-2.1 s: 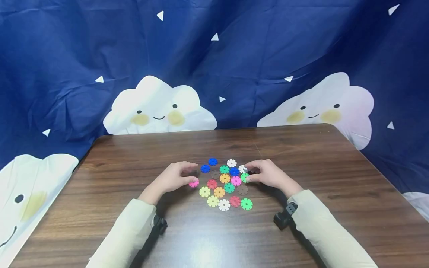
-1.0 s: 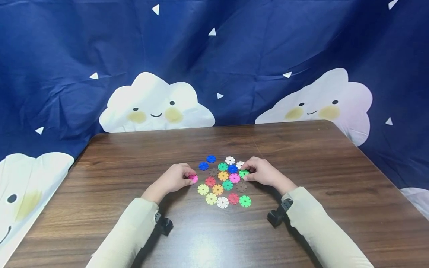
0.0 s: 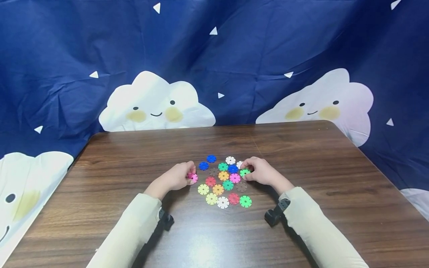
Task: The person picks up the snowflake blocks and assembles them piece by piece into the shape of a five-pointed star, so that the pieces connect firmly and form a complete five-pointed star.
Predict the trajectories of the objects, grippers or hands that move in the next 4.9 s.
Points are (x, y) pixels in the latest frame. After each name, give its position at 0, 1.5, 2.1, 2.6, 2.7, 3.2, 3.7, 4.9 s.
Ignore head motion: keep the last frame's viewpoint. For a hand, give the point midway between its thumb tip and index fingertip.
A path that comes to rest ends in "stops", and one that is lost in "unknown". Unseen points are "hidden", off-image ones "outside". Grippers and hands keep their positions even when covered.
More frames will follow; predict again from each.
pink snowflake block: (193, 178) (212, 172) (219, 176) (219, 178) (220, 178) (218, 180) (219, 182) (219, 177)
light green snowflake block: (245, 173) (232, 169) (229, 170) (227, 171) (228, 172) (226, 174) (226, 175) (226, 171)
left hand: (198, 178) (217, 166) (224, 169) (225, 170) (225, 171) (224, 173) (225, 174) (225, 166)
right hand: (248, 173) (237, 170) (235, 170) (234, 173) (234, 174) (232, 175) (232, 176) (237, 172)

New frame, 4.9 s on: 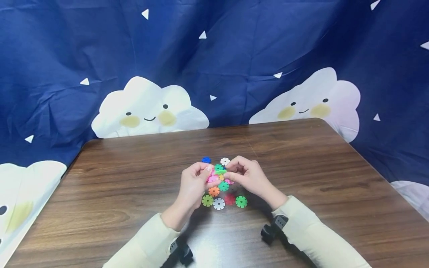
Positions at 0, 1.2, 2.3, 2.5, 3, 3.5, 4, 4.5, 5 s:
pink snowflake block: (212, 179) (208, 176) (215, 174) (216, 175) (215, 175) (218, 177) (219, 180) (220, 183) (220, 183)
brown snowflake block: hidden (237, 187) (236, 185) (237, 182) (232, 174) (228, 172) (225, 175) (226, 178) (225, 178)
left hand: (218, 167) (213, 166) (219, 171) (219, 172) (219, 171) (221, 173) (222, 175) stops
right hand: (230, 172) (239, 188) (242, 185) (241, 183) (239, 174) (237, 172) (234, 175) (235, 179) (234, 181)

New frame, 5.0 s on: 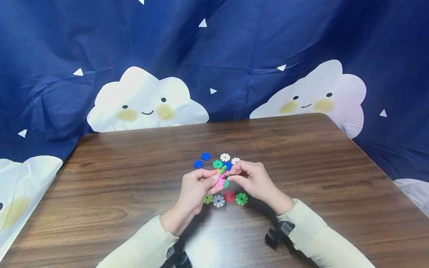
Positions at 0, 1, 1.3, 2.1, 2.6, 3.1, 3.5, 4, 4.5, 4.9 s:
pink snowflake block: (220, 181) (216, 182) (210, 176) (166, 159) (163, 162) stops
light green snowflake block: (223, 170) (221, 171) (214, 165) (172, 153) (169, 156) stops
brown snowflake block: (225, 176) (222, 177) (217, 171) (173, 159) (170, 161) stops
left hand: (223, 175) (220, 175) (213, 167) (172, 154) (169, 158) (164, 151) (187, 161) (207, 188) stops
right hand: (235, 178) (229, 178) (227, 173) (235, 181) (238, 181) (241, 172) (243, 159) stops

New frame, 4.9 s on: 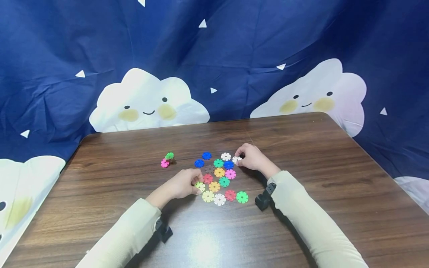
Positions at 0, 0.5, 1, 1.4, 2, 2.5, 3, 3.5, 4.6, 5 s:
yellow snowflake block: (200, 187) (199, 186) (196, 176) (200, 174) (208, 175) (212, 178) (215, 180) (217, 182) (205, 173) (204, 173)
white snowflake block: (237, 160) (236, 159) (239, 159) (240, 160) (225, 171) (222, 174) (223, 175) (223, 176) (212, 167) (211, 167)
left hand: (206, 188) (206, 187) (205, 178) (207, 174) (213, 173) (218, 175) (221, 177) (223, 178) (210, 172) (209, 172)
right hand: (241, 160) (241, 160) (243, 157) (245, 159) (231, 171) (229, 175) (228, 176) (228, 179) (231, 185) (241, 197)

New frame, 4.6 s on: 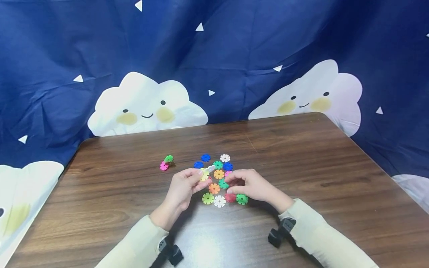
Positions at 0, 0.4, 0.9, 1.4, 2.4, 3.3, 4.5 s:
yellow snowflake block: (204, 175) (203, 175) (205, 176) (209, 177) (211, 178) (216, 177) (219, 182)
white snowflake block: (211, 168) (210, 169) (212, 170) (215, 171) (217, 172) (223, 171) (225, 172)
light green snowflake block: (242, 199) (241, 198) (241, 197) (242, 196) (239, 179) (229, 176) (225, 179)
left hand: (209, 173) (208, 173) (210, 174) (213, 176) (216, 177) (222, 177) (223, 179)
right hand: (231, 186) (241, 198) (245, 200) (247, 200) (240, 179) (234, 177) (231, 181)

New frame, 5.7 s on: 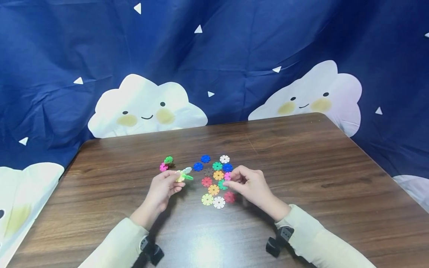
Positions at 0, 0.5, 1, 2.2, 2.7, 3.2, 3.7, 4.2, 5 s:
yellow snowflake block: (180, 176) (166, 178) (166, 178) (164, 180) stops
white snowflake block: (187, 170) (172, 172) stops
light green snowflake block: (188, 177) (173, 178) (174, 177) hidden (171, 178) stops
yellow snowflake block: (207, 199) (207, 199) (207, 199) (207, 199) (208, 199) (208, 199) (207, 200) (208, 199) (205, 191)
left hand: (186, 175) (170, 176) (170, 178) (202, 186) (212, 198) (214, 200) (213, 201) (213, 201) (210, 192)

